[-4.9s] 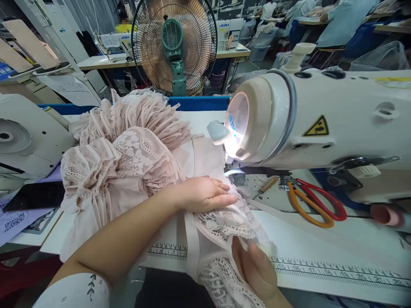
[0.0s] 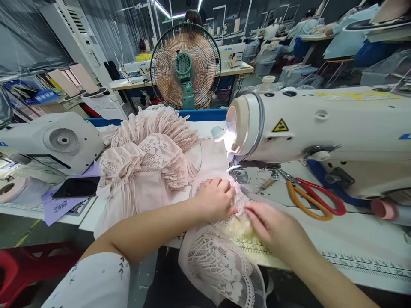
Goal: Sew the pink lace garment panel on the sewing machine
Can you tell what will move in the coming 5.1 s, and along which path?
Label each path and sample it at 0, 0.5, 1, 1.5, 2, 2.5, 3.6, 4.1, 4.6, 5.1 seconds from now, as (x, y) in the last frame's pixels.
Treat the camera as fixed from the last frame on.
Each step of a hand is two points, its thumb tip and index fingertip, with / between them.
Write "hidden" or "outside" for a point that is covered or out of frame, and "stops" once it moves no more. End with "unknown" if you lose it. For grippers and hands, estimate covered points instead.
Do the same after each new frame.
pink lace garment panel: (218, 233) (216, 231) (218, 235) (217, 230) (217, 221) (214, 214) (213, 213) (213, 209) stops
left hand: (239, 208)/(233, 189) (233, 215)/(237, 197) (237, 212)/(234, 200) (238, 206)/(232, 184) (234, 200)/(232, 179) (224, 191)/(229, 185) (222, 193)/(228, 193) (222, 188)/(224, 188) (222, 184)/(226, 183) (221, 177)/(224, 174)
right hand: (247, 209)/(242, 212) (250, 201)/(251, 207) unknown

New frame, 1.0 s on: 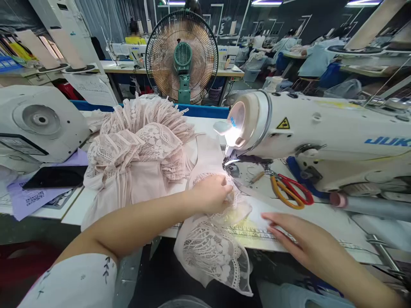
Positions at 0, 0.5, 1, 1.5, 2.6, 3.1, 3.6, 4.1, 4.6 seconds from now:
pink lace garment panel: (213, 224) (213, 220) (212, 212) (210, 205) (209, 204) (209, 201) (209, 200) (210, 201) (218, 200)
left hand: (232, 203)/(229, 193) (232, 198)/(226, 178) (229, 193)/(226, 174) (220, 184)/(223, 179) (218, 186)/(222, 186) (217, 181)/(218, 182) (217, 178)/(220, 177) (216, 172)/(219, 169) (235, 190)/(222, 190)

